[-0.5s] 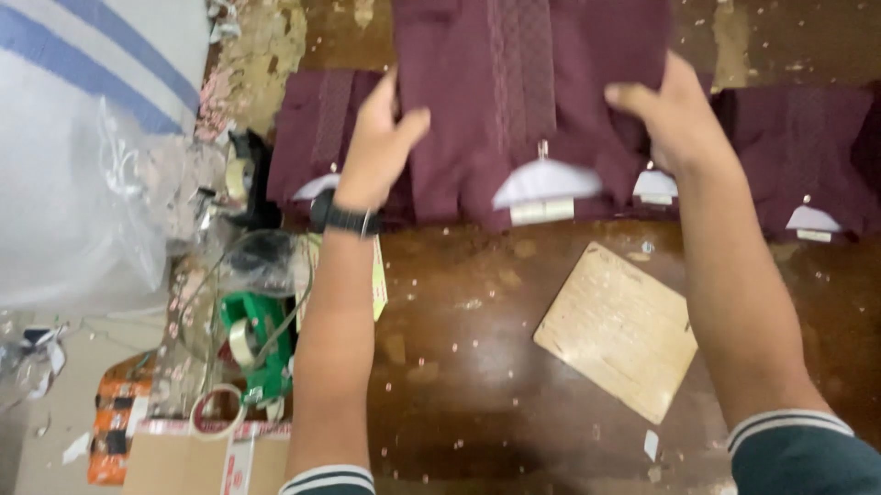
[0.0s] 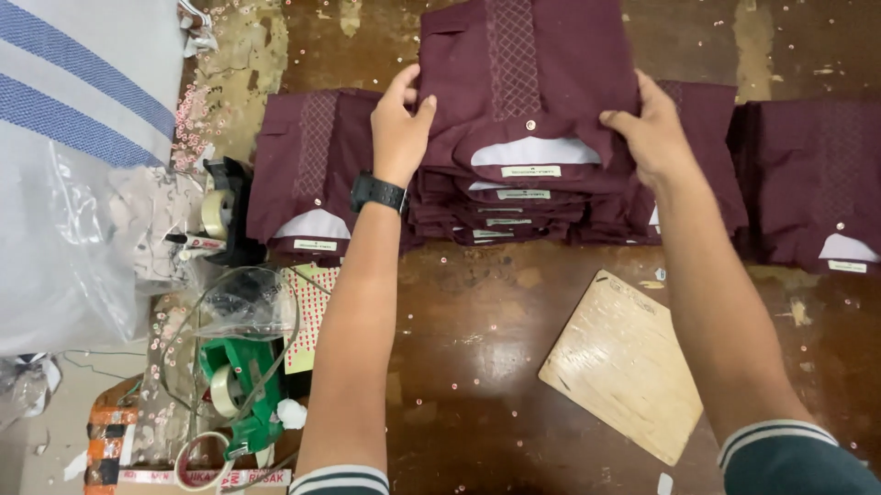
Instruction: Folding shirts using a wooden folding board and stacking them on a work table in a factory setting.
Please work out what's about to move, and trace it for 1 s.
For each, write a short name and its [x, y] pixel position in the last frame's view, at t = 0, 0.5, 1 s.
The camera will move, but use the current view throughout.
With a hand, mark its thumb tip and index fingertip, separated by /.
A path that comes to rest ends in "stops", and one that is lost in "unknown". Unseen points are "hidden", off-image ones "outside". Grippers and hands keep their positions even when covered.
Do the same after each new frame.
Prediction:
folded maroon shirt: [526, 85] [520, 77] [505, 80]
left hand: [428, 97]/[417, 66] [401, 150]/[389, 142] [449, 115]/[410, 91]
right hand: [599, 115]/[611, 68] [611, 200]/[607, 196] [582, 118]/[590, 99]

